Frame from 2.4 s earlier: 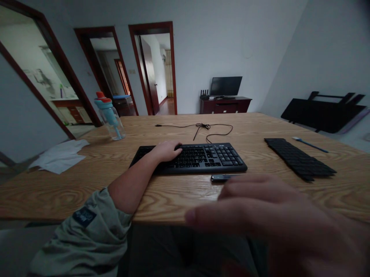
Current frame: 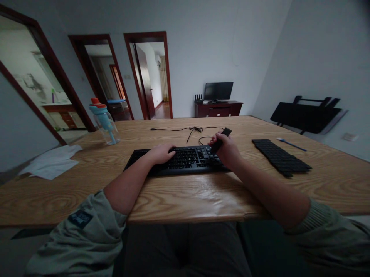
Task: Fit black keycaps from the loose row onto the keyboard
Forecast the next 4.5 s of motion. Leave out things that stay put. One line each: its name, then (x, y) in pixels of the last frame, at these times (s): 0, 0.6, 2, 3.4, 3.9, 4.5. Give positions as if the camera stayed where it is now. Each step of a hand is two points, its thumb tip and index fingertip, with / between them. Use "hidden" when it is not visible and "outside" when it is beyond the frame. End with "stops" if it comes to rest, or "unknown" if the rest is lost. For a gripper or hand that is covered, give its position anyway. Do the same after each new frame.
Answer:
black keycap puller tool: (220, 140) (217, 139) (221, 139) (213, 138) (209, 136) (212, 132)
left hand: (175, 153)/(175, 149) (203, 164)/(206, 160) (201, 165)/(204, 160) (193, 157)/(195, 155) (176, 151)/(177, 150) (177, 151)/(177, 151)
right hand: (215, 134)/(219, 136) (214, 131)/(217, 134) (215, 135)/(219, 135) (202, 140)/(205, 144) (197, 139)/(202, 146) (200, 132)/(206, 140)

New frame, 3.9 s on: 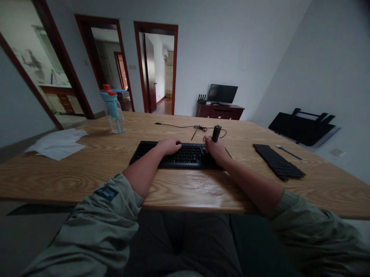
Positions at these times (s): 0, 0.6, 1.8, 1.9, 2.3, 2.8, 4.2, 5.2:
black keycap puller tool: (216, 135) (219, 132) (245, 150) (283, 157) (311, 178) (305, 177) (298, 174) (300, 175)
right hand: (204, 136)/(208, 144) (208, 131)/(212, 138) (237, 157)/(235, 153) (267, 163)/(267, 159) (297, 182)/(298, 182) (296, 181)/(291, 178) (286, 179)/(289, 174) (290, 179)/(289, 175)

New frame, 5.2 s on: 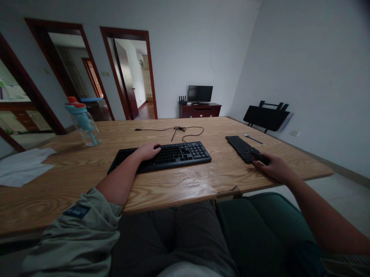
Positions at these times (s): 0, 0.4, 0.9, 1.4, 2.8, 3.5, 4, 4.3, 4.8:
black keycap puller tool: (260, 157) (259, 158) (259, 158) (260, 158) (260, 158) (257, 156) (252, 122) (192, 124) (195, 131)
left hand: (161, 149)/(161, 146) (161, 149)/(161, 146) (161, 149)/(161, 146) (161, 149)/(161, 146) (161, 149)/(161, 146) (161, 149)/(162, 146) (161, 149)/(161, 146) (161, 149)/(162, 147) (175, 147)/(178, 145)
right hand: (253, 162)/(253, 159) (250, 164)/(254, 159) (251, 163)/(254, 159) (255, 163)/(255, 162) (250, 163)/(254, 160) (248, 162)/(254, 160) (244, 126)/(240, 130) (185, 128)/(189, 135) (187, 137)/(191, 142)

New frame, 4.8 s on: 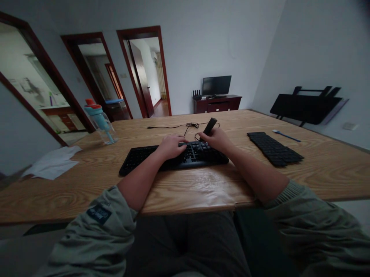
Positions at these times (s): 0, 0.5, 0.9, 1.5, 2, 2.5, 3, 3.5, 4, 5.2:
black keycap puller tool: (209, 129) (210, 129) (211, 129) (210, 129) (210, 129) (209, 130) (207, 130) (205, 129) (204, 129) (224, 124)
left hand: (186, 146)/(189, 144) (195, 151)/(196, 150) (195, 150)/(197, 150) (196, 150)/(198, 151) (196, 150)/(199, 150) (197, 150)/(199, 151) (193, 149)/(196, 148) (196, 149)/(196, 151) (179, 139)/(179, 139) (165, 146)/(165, 149)
right hand: (199, 135)/(204, 141) (201, 134)/(206, 141) (202, 135)/(206, 141) (201, 135)/(205, 141) (201, 137)/(205, 142) (201, 138)/(206, 143) (200, 139)/(204, 143) (196, 134)/(197, 135) (195, 132)/(196, 138) (212, 123)/(216, 130)

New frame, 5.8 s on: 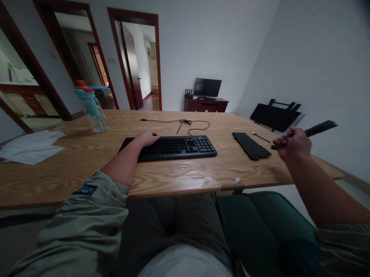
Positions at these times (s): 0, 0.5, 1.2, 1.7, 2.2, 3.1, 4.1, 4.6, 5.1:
black keycap puller tool: (312, 132) (299, 147) (274, 161) (275, 160) (272, 158) (270, 156) stops
small black keycap: (273, 147) (265, 162) (264, 162) hidden hidden hidden hidden hidden hidden
right hand: (286, 129)/(290, 135) (280, 143)/(281, 148) (266, 165)/(265, 163) (269, 165)/(268, 163) (264, 163)/(265, 160) (263, 160)/(265, 159) stops

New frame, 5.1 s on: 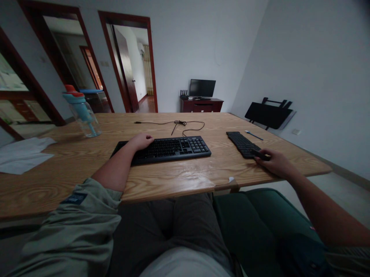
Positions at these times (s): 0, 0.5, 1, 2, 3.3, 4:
black keycap puller tool: (261, 155) (263, 152) (196, 115) (196, 123) stops
left hand: (154, 139)/(153, 143) (154, 140)/(153, 143) (155, 139)/(155, 141) (181, 142)/(182, 142) (184, 143)/(184, 141) (184, 143)/(183, 141)
right hand: (255, 159)/(257, 157) (255, 156)/(259, 154) (195, 125)/(197, 123) (188, 127)/(191, 126) (189, 131)/(190, 132) (189, 121)/(191, 125)

